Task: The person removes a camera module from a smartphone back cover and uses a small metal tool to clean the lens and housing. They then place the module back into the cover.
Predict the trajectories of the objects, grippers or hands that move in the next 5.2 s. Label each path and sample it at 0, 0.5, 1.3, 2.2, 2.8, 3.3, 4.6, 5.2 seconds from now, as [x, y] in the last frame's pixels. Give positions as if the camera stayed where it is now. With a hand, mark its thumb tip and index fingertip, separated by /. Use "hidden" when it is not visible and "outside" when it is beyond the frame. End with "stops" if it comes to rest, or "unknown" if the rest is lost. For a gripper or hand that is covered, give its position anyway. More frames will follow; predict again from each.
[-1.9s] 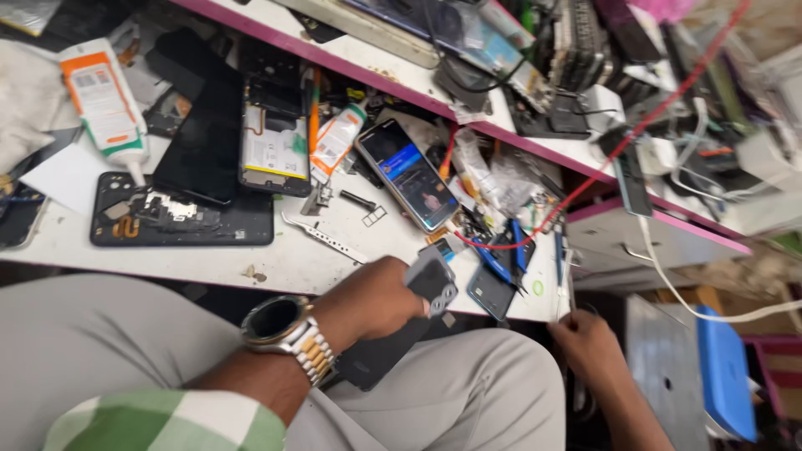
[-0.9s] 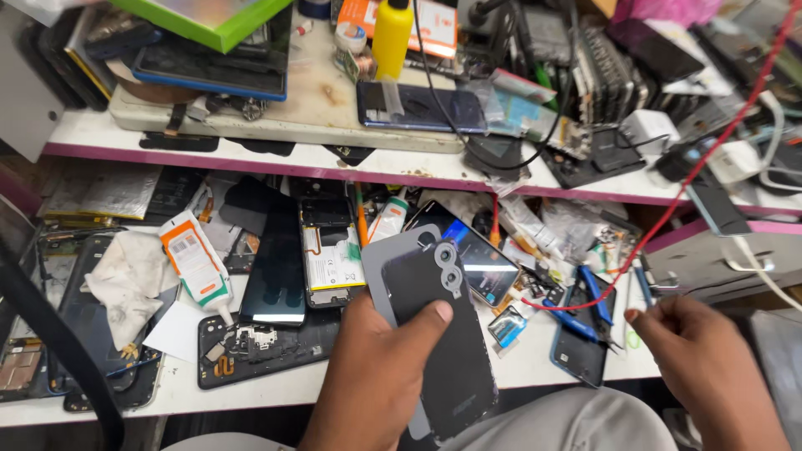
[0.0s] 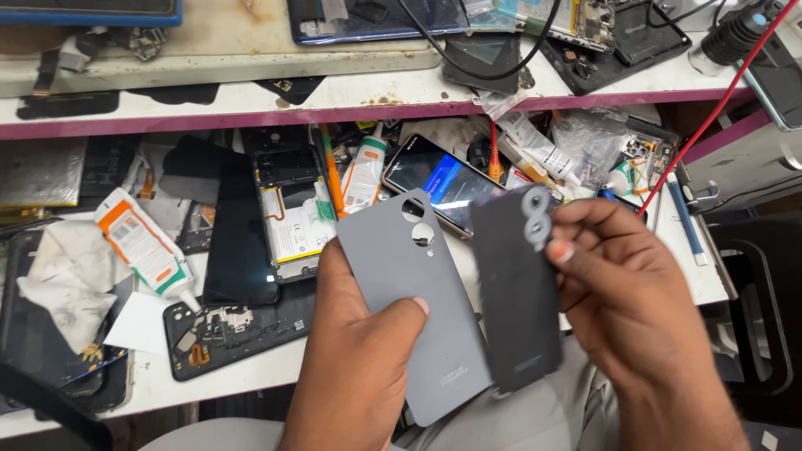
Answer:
gray phone back cover: [414, 301] [406, 301] [436, 265] [440, 255] [419, 244] [424, 249] [401, 247] [394, 247]
black phone back cover: [516, 288] [458, 332] [462, 316] [478, 349] [450, 333] [448, 328] [440, 328] [444, 350]
dual-lens camera module: [536, 215] [468, 261] [474, 278] [501, 283] [474, 269] [481, 278] [490, 274] [494, 272]
tiny flash lens piece: [539, 247] [478, 290] hidden [506, 313] hidden hidden hidden [471, 309]
left hand: [412, 307]/[385, 222] [401, 260]/[446, 278] [451, 301]/[460, 289] [480, 325]/[485, 301] [456, 309]/[467, 277] [460, 314]/[480, 290] [450, 297]/[465, 284] [447, 296]/[463, 291]
right hand: [564, 243]/[565, 216] [503, 295]/[502, 261] [466, 314]/[486, 268] [527, 272]/[518, 257] [479, 314]/[488, 257] [481, 318]/[490, 265] [510, 295]/[507, 281] [519, 281]/[507, 278]

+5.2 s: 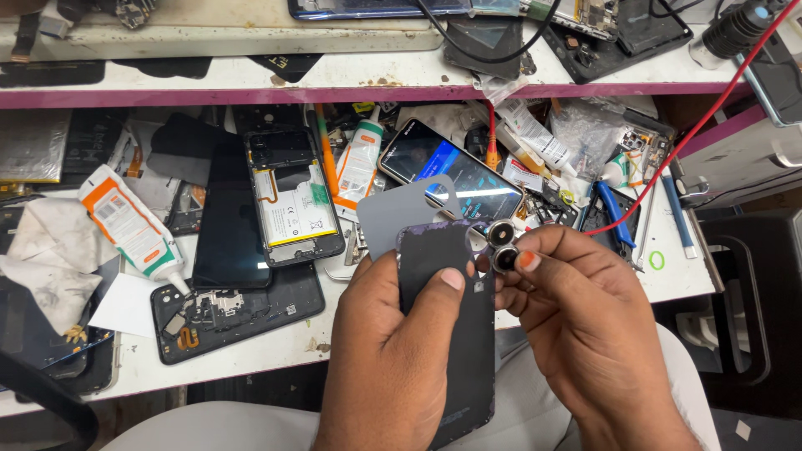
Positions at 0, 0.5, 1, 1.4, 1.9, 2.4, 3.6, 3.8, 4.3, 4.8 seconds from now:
gray phone back cover: [396, 223] [361, 206] [367, 203] [370, 210] [405, 218] [426, 233] [413, 231] [415, 232] [396, 228] [327, 212]
black phone back cover: [451, 328] [421, 317] [428, 317] [425, 304] [449, 291] [453, 282] [450, 276] [453, 274] [439, 283] [399, 279]
dual-lens camera module: [503, 246] [531, 226] [480, 273] [463, 277] stops
tiny flash lens piece: [479, 286] [443, 265] [450, 266] [452, 262] [480, 261] hidden hidden hidden hidden [490, 266]
left hand: [453, 273]/[470, 266] [407, 261]/[426, 247] [414, 263]/[435, 247] [427, 263]/[440, 249] [460, 275]/[468, 256] [469, 290]/[475, 268] [464, 285]/[471, 266] [468, 284]/[473, 270] [447, 277]/[458, 259] [403, 256]/[415, 250]
right hand: [530, 255]/[517, 252] [555, 234]/[541, 233] [495, 282]/[485, 277] [500, 267]/[497, 251] [495, 276]/[501, 253] [488, 276]/[490, 252] [498, 275]/[496, 254] [489, 276]/[495, 255] [486, 275]/[484, 264] [508, 263]/[490, 266]

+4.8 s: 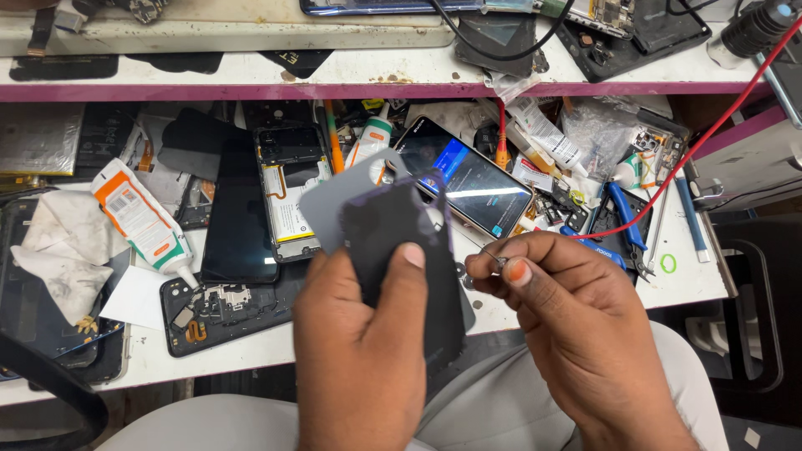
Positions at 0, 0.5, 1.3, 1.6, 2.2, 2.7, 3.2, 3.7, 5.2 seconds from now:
gray phone back cover: [336, 207] [306, 203] [398, 279] [409, 300] [437, 312] [421, 302] [439, 311] [419, 280] [419, 280]
black phone back cover: [407, 276] [394, 271] [771, 236] [701, 242] [673, 227] [634, 216] stops
left hand: [412, 253]/[423, 247] [395, 236]/[418, 241] [403, 285]/[418, 239] [398, 299]/[414, 259] [417, 313]/[420, 270] [413, 313]/[396, 258] [440, 281]/[423, 242] [491, 288]/[494, 259] [321, 278]/[326, 279]
right hand: [518, 263]/[499, 265] [499, 286]/[483, 282] [801, 219]/[783, 211] [767, 236]/[757, 236] [725, 232]/[717, 235] [687, 232]/[672, 236] [699, 225]/[687, 223] [525, 274]/[503, 278] [509, 305]/[501, 311]

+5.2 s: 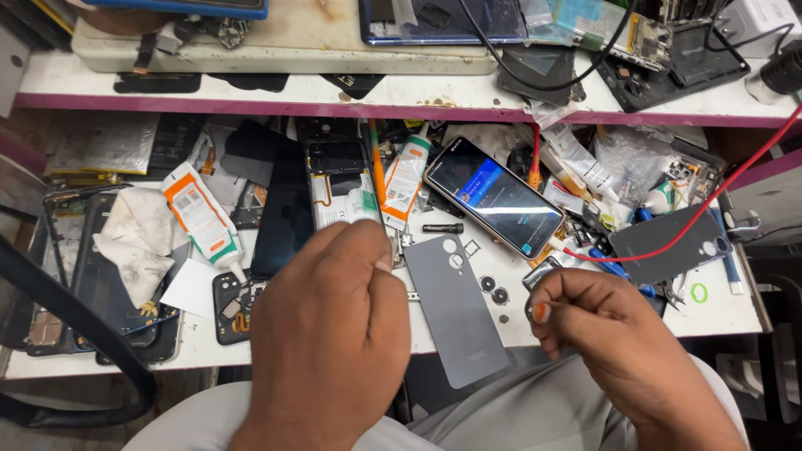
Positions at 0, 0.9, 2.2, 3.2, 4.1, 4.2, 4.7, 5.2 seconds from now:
gray phone back cover: [455, 309] [455, 309] [459, 295] [449, 248] stops
tiny flash lens piece: hidden hidden [274, 227] hidden hidden hidden hidden [448, 262]
smartphone with red charging cable: [494, 198] [494, 198] [494, 198] [494, 198] [494, 198] [494, 198] [503, 195] [642, 180]
left hand: [382, 276]/[385, 278] [507, 319]/[513, 305] [265, 239]/[273, 231] [557, 322]/[542, 323] [506, 307]/[491, 293] [497, 304]/[479, 288] [490, 293]/[473, 282] [458, 281]/[434, 263]
right hand: [550, 321]/[541, 326] [539, 309]/[522, 313] [464, 367]/[482, 296] [452, 357]/[462, 312] [498, 314]/[518, 265] [518, 281]/[571, 201] [526, 248]/[588, 178] [621, 215]/[703, 193]

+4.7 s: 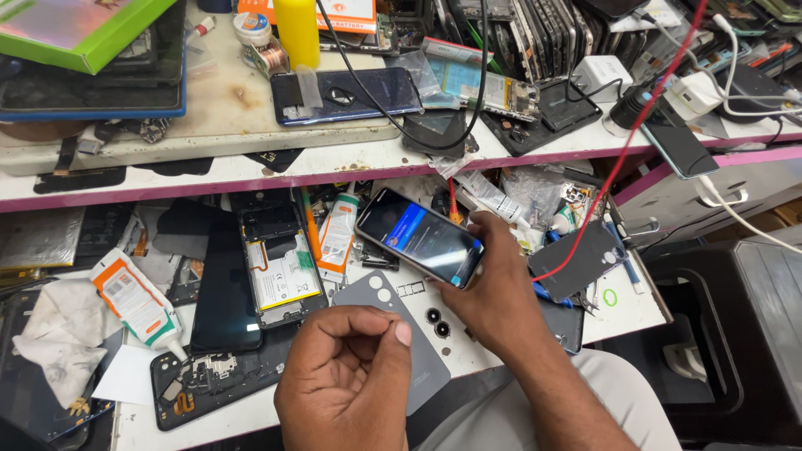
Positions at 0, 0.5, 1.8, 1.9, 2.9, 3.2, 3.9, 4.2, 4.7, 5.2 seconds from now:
tiny flash lens piece: hidden [360, 307] [391, 311] [392, 311] [406, 312] [411, 313] stops
smartphone with red charging cable: [420, 237] [529, 208] [507, 212] stops
small thin metal tool: hidden [416, 229] [418, 219] [415, 216] [435, 305] [421, 312] [416, 318] [417, 316] [413, 316] [409, 316]
left hand: [401, 329]/[383, 322] [371, 322]/[347, 310] [400, 328]/[385, 301] [400, 327]/[388, 300] [407, 328]/[401, 299] [411, 325]/[406, 303] [413, 331]/[412, 311] [410, 324]/[412, 301] [409, 325]/[409, 304] [409, 327]/[408, 308]
right hand: [442, 281]/[479, 214] [517, 240]/[570, 214] [443, 252]/[439, 234] [450, 250]/[450, 235] [449, 321]/[459, 300] [437, 330]/[446, 305] stops

